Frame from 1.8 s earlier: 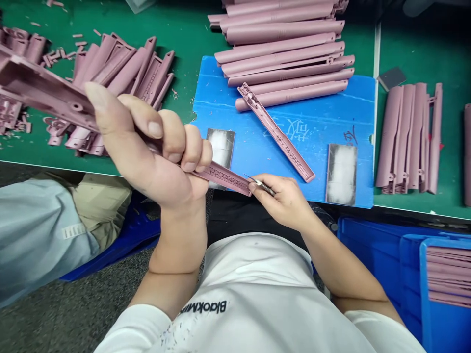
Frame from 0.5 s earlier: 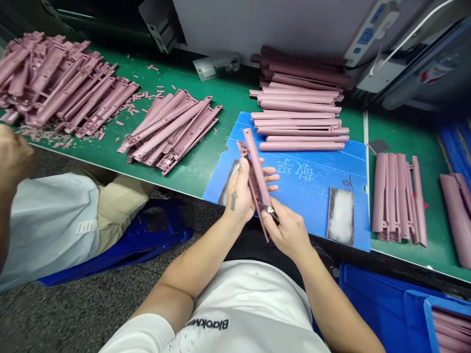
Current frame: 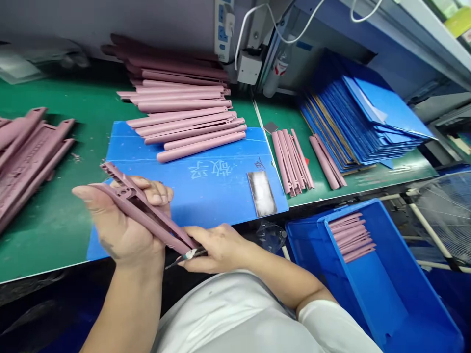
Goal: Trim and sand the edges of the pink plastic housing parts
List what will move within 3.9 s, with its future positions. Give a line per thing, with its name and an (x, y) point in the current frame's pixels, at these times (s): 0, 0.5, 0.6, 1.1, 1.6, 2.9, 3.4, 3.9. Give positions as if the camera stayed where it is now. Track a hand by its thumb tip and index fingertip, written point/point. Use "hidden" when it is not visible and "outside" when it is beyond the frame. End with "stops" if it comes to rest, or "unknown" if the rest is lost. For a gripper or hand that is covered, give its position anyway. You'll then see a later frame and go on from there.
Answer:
small metal trimming knife: (188, 256) (276, 170) (280, 168) (214, 142) (221, 160) (204, 181) (209, 185) (211, 186)
long pink housing shell: (202, 147) (202, 147) (202, 147) (187, 147) (174, 163) (30, 181) (56, 188) (50, 199)
long pink housing shell: hidden hidden hidden hidden hidden (134, 176) (135, 184) (155, 196)
left hand: (59, 180)/(142, 190) (188, 189)/(189, 177) (192, 190)/(192, 179) (200, 197)/(201, 184) (189, 192)/(186, 179) (110, 156)/(128, 172) (121, 164)/(135, 179) (106, 169)/(125, 184)
right hand: (177, 267)/(178, 240) (272, 173)/(280, 169) (276, 171)/(284, 167) (216, 151)/(215, 138) (213, 169)/(219, 165) (180, 183)/(184, 192) (189, 191)/(199, 200) (196, 191)/(207, 196)

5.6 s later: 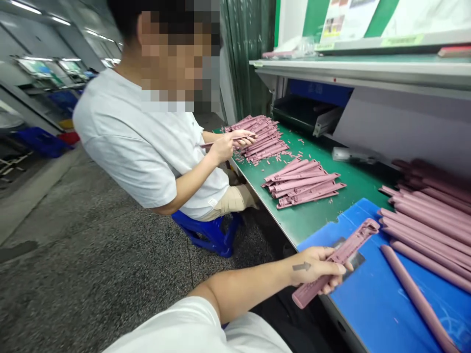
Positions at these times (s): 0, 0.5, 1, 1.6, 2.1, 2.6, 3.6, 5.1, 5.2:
small metal trimming knife: hidden hidden (451, 318) (411, 309) (358, 319) (357, 317) (362, 312) (408, 303) (406, 322)
long pink housing shell: (339, 262) (320, 255) (342, 238) (364, 229) (380, 254) (391, 262) (368, 239) (352, 225) (352, 233)
long pink housing shell: (419, 299) (419, 299) outside outside outside outside outside outside outside
left hand: (352, 274)/(350, 271) (336, 262)/(333, 251) (371, 249)/(351, 247) (400, 260)/(364, 265) (440, 293)/(378, 287) (450, 297)/(383, 292) (381, 244)/(362, 267) (373, 244)/(356, 251) (372, 246)/(361, 250)

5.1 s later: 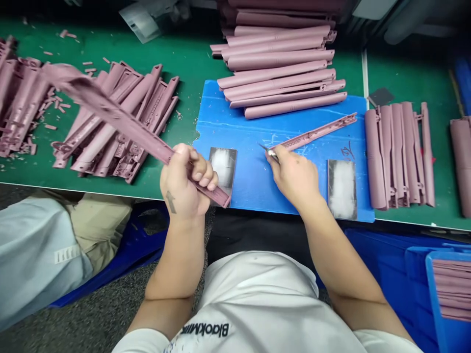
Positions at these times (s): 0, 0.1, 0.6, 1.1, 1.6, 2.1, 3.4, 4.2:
small metal trimming knife: (271, 153) (271, 170) (273, 232) (278, 200) (268, 201) (260, 202) (261, 196) (286, 203)
long pink housing shell: (144, 137) (174, 144) (249, 154) (177, 115) (157, 150) (169, 180) (183, 149) (158, 136)
long pink housing shell: (313, 135) (301, 140) (262, 163) (189, 91) (198, 136) (209, 145) (218, 138) (199, 142)
left hand: (188, 140)/(196, 159) (198, 140)/(206, 150) (260, 137)/(274, 144) (235, 134)/(228, 128) (236, 148)/(232, 157) (248, 154)/(237, 164) (248, 144)/(228, 146) (214, 130)/(223, 149)
right hand: (270, 159)/(271, 156) (270, 172)/(266, 168) (274, 223)/(260, 225) (276, 202)/(275, 197) (267, 204)/(268, 199) (264, 205)/(264, 202) (265, 198)/(266, 197) (268, 199)/(269, 189)

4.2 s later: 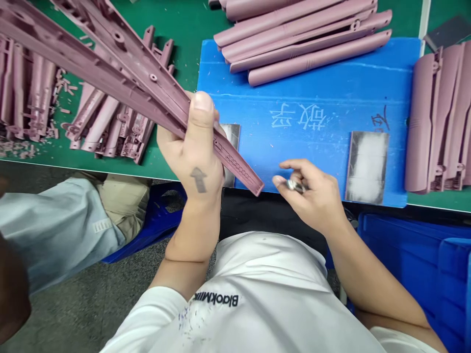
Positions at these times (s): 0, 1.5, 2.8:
small metal trimming knife: (294, 183) (276, 192) (265, 220)
long pink housing shell: (125, 95) (237, 146) (225, 184)
long pink housing shell: (169, 98) (250, 125) (234, 195)
left hand: (199, 89)/(213, 115) (234, 114)/(252, 122) (130, 86)/(204, 106)
right hand: (274, 179)/(276, 168) (268, 182)/(268, 149) (249, 222)/(255, 221)

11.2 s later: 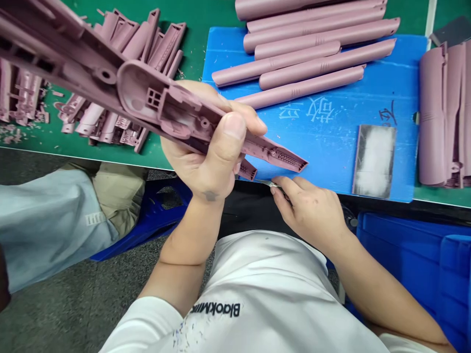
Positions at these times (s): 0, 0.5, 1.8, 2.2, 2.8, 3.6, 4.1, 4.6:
small metal trimming knife: (272, 184) (269, 184) (270, 173) (271, 176) (272, 173) (349, 157) (305, 180) (303, 185)
long pink housing shell: hidden (116, 98) (149, 90) (154, 93) (154, 93) (208, 101) (206, 103) (193, 106)
pink housing shell with rounded end: (210, 123) (206, 124) (211, 105) (212, 104) (210, 106) (319, 103) (278, 150) (279, 149)
left hand: (258, 110)/(234, 110) (259, 116)/(248, 124) (234, 83)/(231, 94) (237, 94)/(234, 89) (242, 91)/(233, 91) (164, 23)/(224, 86) (140, 20)/(213, 75) (115, 28)/(197, 61)
right hand: (274, 190)/(274, 184) (272, 189)/(274, 183) (277, 178)/(278, 172) (275, 180)/(277, 175) (277, 177)/(278, 173) (304, 162)/(303, 167) (271, 190)/(269, 191) (271, 192)/(268, 194)

